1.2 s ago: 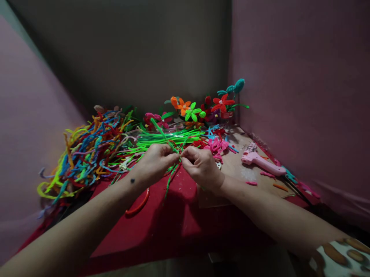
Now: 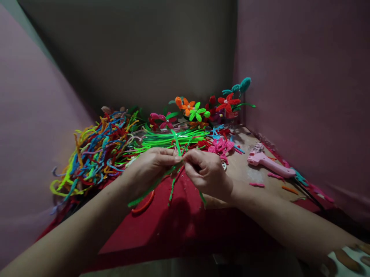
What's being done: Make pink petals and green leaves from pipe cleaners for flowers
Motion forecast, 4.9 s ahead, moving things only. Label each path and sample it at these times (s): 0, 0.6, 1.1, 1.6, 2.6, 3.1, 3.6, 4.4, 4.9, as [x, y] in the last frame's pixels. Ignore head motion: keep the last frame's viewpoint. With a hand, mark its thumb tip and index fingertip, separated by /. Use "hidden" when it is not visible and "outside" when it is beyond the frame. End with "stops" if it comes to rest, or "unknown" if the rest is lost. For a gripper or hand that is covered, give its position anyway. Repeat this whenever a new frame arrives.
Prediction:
green pipe cleaner leaf: [180, 159] [179, 160] [178, 165] [177, 168] [178, 165] [178, 164] [179, 164] stops
left hand: [184, 160]/[176, 165] [182, 156]/[175, 164] [181, 160]/[173, 167] [180, 166]/[172, 170] [181, 166]/[172, 173] [180, 166]/[175, 172] [180, 169]/[172, 177] [180, 163]/[176, 166] [181, 160]/[180, 161]
right hand: [187, 163]/[186, 169] [180, 163]/[180, 165] [183, 171]/[181, 169] [181, 172]/[185, 171] [179, 166]/[182, 173] [180, 165]/[183, 171] unknown

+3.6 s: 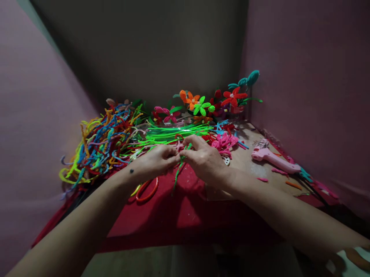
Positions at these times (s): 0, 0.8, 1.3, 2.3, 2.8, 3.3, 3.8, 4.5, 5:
green pipe cleaner leaf: [183, 155] [183, 156] [185, 157] [190, 164] [189, 160] [186, 158] [186, 156] stops
left hand: [184, 160]/[176, 167] [184, 154]/[181, 157] [186, 151]/[184, 152] [187, 148]/[185, 151] [182, 146]/[181, 149] [181, 142]/[179, 148] [182, 146]/[183, 145] [180, 145]/[179, 149] [182, 146]/[175, 153]

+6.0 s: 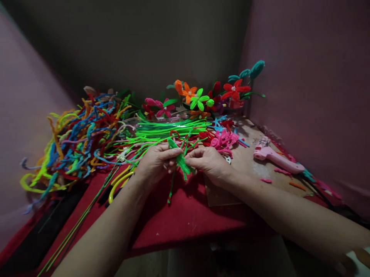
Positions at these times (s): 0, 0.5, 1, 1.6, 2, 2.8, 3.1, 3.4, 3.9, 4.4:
green pipe cleaner leaf: [180, 159] [180, 158] [180, 158] [181, 160] [181, 159] [183, 158] [181, 155] [181, 150] [181, 154] [182, 156]
left hand: [184, 150]/[173, 157] [183, 151]/[174, 158] [184, 152]/[175, 158] [186, 154]/[177, 158] [188, 154]/[182, 157] [181, 147]/[179, 148] [178, 143]/[172, 149] [174, 140]/[172, 147] [178, 147]/[176, 144] [177, 143]/[177, 144]
right hand: [186, 162]/[186, 166] [187, 162]/[187, 167] [186, 162]/[195, 171] [187, 164]/[194, 172] [184, 162]/[192, 172] [185, 166]/[184, 170] [183, 163]/[182, 170] [184, 160]/[185, 167] [185, 163]/[183, 170] [185, 165]/[185, 172]

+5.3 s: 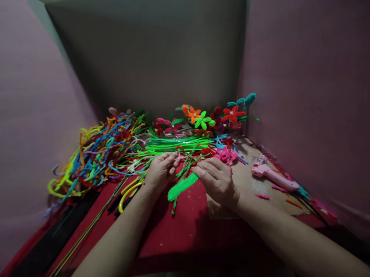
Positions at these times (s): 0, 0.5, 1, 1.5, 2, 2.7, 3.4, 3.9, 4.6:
green pipe cleaner leaf: [184, 186] [188, 158] [184, 162] [188, 168] [185, 166] stops
left hand: [180, 154]/[178, 157] [193, 167]/[195, 166] [191, 161]/[181, 170] [188, 159]/[183, 164] [183, 155]/[178, 160] [181, 157]/[177, 163] [179, 157]/[173, 161] [179, 154]/[179, 163] [188, 159]/[178, 168]
right hand: [200, 174]/[191, 174] [191, 167]/[193, 176] [190, 170]/[198, 178] [191, 172]/[193, 180] [190, 170]/[191, 179] [193, 173]/[194, 181] [192, 174]/[193, 182] [193, 172]/[195, 180] [190, 173]/[191, 182]

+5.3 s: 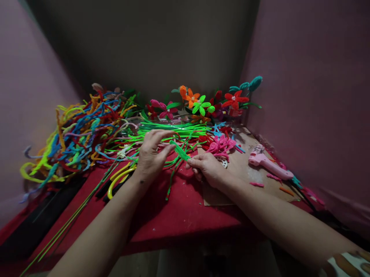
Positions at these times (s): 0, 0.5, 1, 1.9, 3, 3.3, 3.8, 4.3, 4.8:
green pipe cleaner leaf: [181, 152] [184, 157] [188, 162] [185, 157] [186, 153] [187, 155] [186, 158] [192, 158] [188, 152]
left hand: [178, 146]/[177, 138] [186, 165]/[189, 170] [189, 166]/[192, 169] [185, 160]/[188, 160] [183, 158]/[184, 162] [185, 159]/[186, 162] [184, 160]/[187, 162] [187, 161]/[189, 163] [184, 153]/[185, 155]
right hand: [186, 161]/[187, 169] [187, 168]/[193, 172] [190, 166]/[195, 171] [187, 156]/[189, 159] [194, 156]/[190, 158] [192, 156]/[190, 160] [189, 160]/[188, 162] [192, 160]/[194, 159] [182, 157]/[188, 161]

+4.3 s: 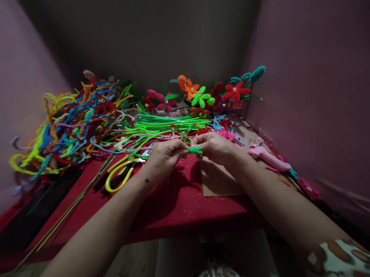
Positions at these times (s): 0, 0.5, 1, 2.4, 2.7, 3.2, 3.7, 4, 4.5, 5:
green pipe cleaner leaf: [192, 150] [188, 143] [190, 144] [184, 149] [187, 151] [194, 156] [194, 156] [196, 159] [186, 137] [182, 139]
left hand: [187, 153]/[189, 155] [184, 144]/[185, 146] [187, 147]/[190, 147] [184, 153]/[186, 158] [186, 156]/[187, 160] [188, 155]/[191, 158] [186, 153]/[190, 158] [188, 153]/[191, 158] [182, 142]/[180, 136] [190, 146]/[189, 149]
right hand: [192, 152]/[194, 151] [183, 148]/[188, 152] [188, 145]/[191, 153] [188, 154]/[187, 155] [192, 154]/[189, 154] [196, 157]/[198, 156] [195, 156]/[197, 156] [193, 155]/[196, 159] [194, 145]/[195, 150] [191, 149]/[193, 153]

